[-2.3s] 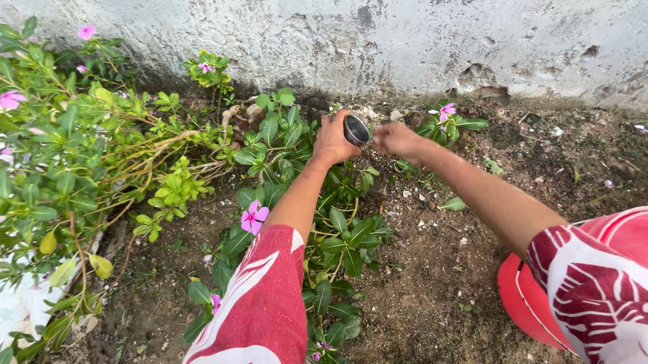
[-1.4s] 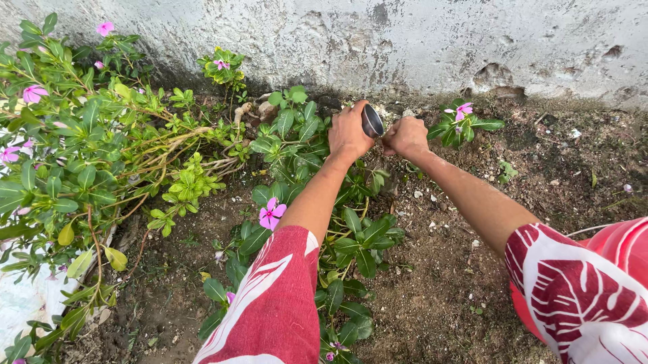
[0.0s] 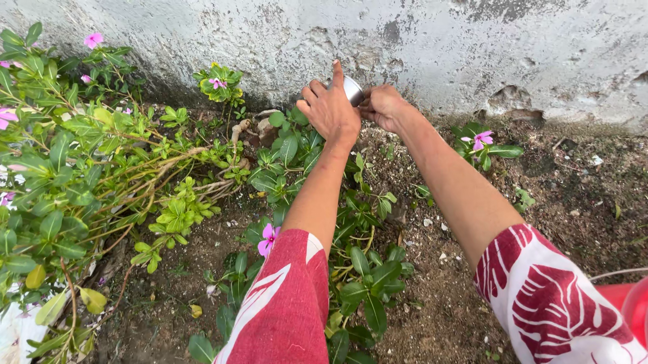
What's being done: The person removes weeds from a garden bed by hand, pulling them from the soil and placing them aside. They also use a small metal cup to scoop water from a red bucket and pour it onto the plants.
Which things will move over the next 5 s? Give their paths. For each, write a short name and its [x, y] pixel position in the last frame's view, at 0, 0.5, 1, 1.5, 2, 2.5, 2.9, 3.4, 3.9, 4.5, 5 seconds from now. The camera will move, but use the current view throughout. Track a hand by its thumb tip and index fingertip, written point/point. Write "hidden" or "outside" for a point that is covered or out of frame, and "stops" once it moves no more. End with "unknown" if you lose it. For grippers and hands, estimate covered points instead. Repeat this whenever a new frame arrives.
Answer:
small metal cup: [351, 91] [339, 84] [361, 99] [367, 96] [369, 93] [393, 103] [426, 140] [507, 182] outside outside outside
left hand: [353, 112]/[335, 63] [354, 95]/[314, 58] [345, 100]/[354, 66] [367, 119]/[355, 68] [385, 114]/[348, 78] [414, 111]/[382, 110] [443, 159]/[397, 132] [525, 208]/[480, 161] outside outside outside
right hand: [363, 95]/[353, 99] [359, 84]/[352, 76] [366, 114]/[358, 112] [380, 113]/[379, 114] [387, 110]/[384, 107] [402, 134]/[404, 92] [439, 164]/[445, 161] [514, 216]/[515, 208] outside outside outside

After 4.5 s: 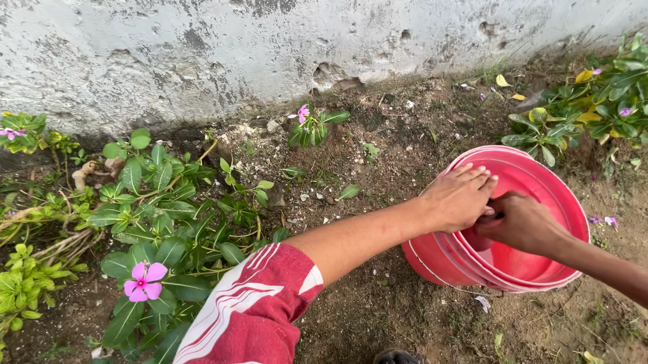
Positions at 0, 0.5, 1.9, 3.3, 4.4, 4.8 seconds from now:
small metal cup: [489, 214] [475, 212] [293, 279] stops
red plastic bucket: [501, 222] [501, 222] [415, 210] [355, 211] stops
left hand: [490, 212]/[489, 175] [465, 211]/[474, 176] [347, 214]/[343, 158] [249, 279]/[228, 226] [238, 221]/[225, 189] [271, 247]/[261, 204]
right hand: [480, 231]/[489, 226] [478, 210]/[489, 208] [444, 174]/[455, 156] [268, 236]/[239, 202] [251, 220]/[225, 183] [288, 225]/[266, 191]

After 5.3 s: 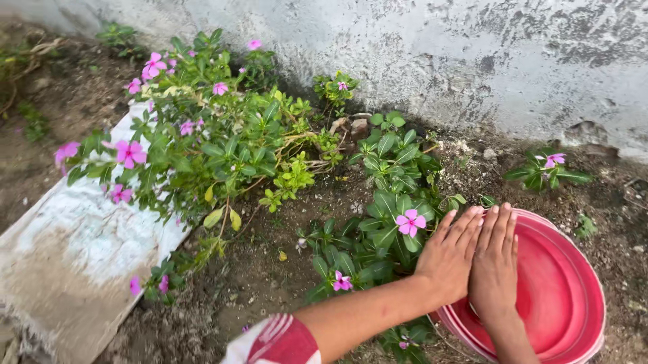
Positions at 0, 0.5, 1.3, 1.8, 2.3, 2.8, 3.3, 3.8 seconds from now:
thin metal digging blade: [361, 115] [361, 115] [361, 115] [361, 115] [361, 115] [365, 119] [368, 112] [371, 104]
left hand: [471, 267]/[476, 220] [482, 255]/[504, 223] [336, 143]/[348, 123] [327, 151]/[338, 141] [331, 145]/[338, 135] [325, 142]/[328, 144] [324, 141]/[325, 143] [323, 143]/[323, 146]
right hand: [484, 246]/[495, 209] [483, 254]/[514, 217] [369, 150]/[359, 125] [380, 161]/[375, 153] [382, 120]/[381, 119] [381, 121]/[382, 117] [375, 126]/[375, 124] [381, 107]/[384, 105]

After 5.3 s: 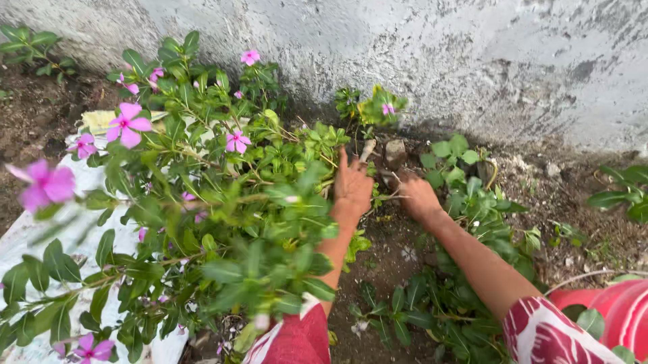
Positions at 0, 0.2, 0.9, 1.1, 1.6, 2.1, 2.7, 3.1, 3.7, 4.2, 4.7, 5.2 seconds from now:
small brown stone: [395, 152] [395, 152] [395, 152] [395, 152] [395, 152] [395, 152] [395, 152] [395, 152] [395, 152] [395, 152] [386, 178] [402, 253]
thin metal digging blade: [389, 175] [398, 183] hidden hidden hidden hidden hidden [404, 187] hidden hidden [395, 160] [404, 176]
left hand: [360, 200]/[361, 190] [363, 210]/[361, 203] [378, 209]/[375, 191] [379, 211]/[364, 198] [365, 191]/[357, 177] [376, 192]/[365, 171] [380, 189]/[361, 183] [367, 189]/[365, 188] [367, 185]/[368, 164] [370, 190]/[367, 183] stops
right hand: [402, 191]/[400, 187] [407, 198]/[411, 190] [395, 194]/[396, 187] [387, 203]/[382, 197] [429, 183]/[425, 171] [435, 190]/[429, 175] [414, 202]/[407, 188] [422, 206]/[417, 195] [408, 208]/[413, 200] [410, 176]/[414, 175] [408, 172]/[406, 171] [414, 192]/[411, 190]

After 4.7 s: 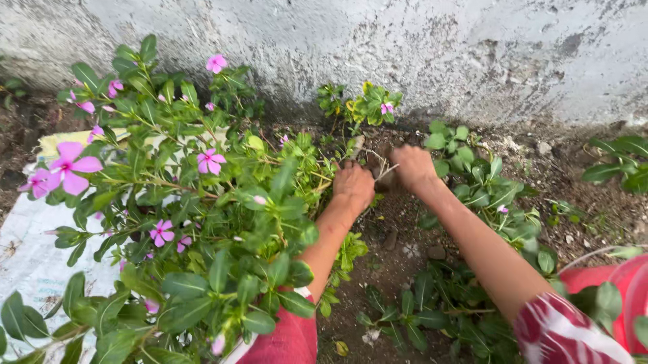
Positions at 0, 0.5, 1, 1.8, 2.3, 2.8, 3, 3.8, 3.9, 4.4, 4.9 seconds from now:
small brown stone: [383, 174] [406, 250] stops
thin metal digging blade: [390, 154] [401, 169] [391, 126] [383, 179] [380, 159] [376, 139] [382, 159] [398, 187] [401, 178] [418, 133] hidden
left hand: [366, 192]/[360, 181] [365, 187]/[359, 182] [373, 187]/[355, 151] [380, 174]/[368, 172] [380, 171]/[370, 167] [356, 171]/[351, 146] [358, 172]/[355, 153] [359, 173]/[358, 167] [358, 179]/[360, 169] [354, 183]/[358, 173] [358, 176]/[358, 164]
right hand: [405, 165]/[403, 163] [413, 184]/[409, 183] [405, 141]/[400, 140] [406, 189]/[401, 189] [404, 186]/[403, 186] [395, 148]/[386, 140] [397, 170]/[394, 170] [415, 193]/[412, 195] [426, 188]/[422, 187] [436, 145]/[434, 139] [435, 150]/[434, 151]

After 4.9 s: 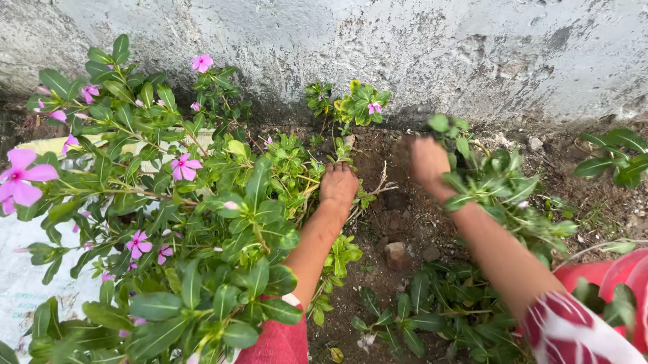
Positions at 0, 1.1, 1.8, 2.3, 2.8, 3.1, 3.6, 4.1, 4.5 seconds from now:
thin metal digging blade: hidden [392, 150] [386, 143] [390, 158] [395, 174] [395, 181] [372, 155] [374, 156] [386, 182]
left hand: [345, 183]/[345, 170] [345, 190]/[344, 187] [343, 187]/[342, 184] [345, 187]/[344, 184] [342, 190]/[341, 183] [341, 188]/[340, 186] [344, 187]/[343, 182] stops
right hand: [422, 153]/[421, 155] [405, 171]/[404, 166] [391, 163]/[396, 161] [398, 197]/[397, 197] [403, 190]/[402, 191] [410, 195]/[405, 193] [389, 177]/[381, 168] [391, 167]/[378, 152] [395, 197]/[394, 191]

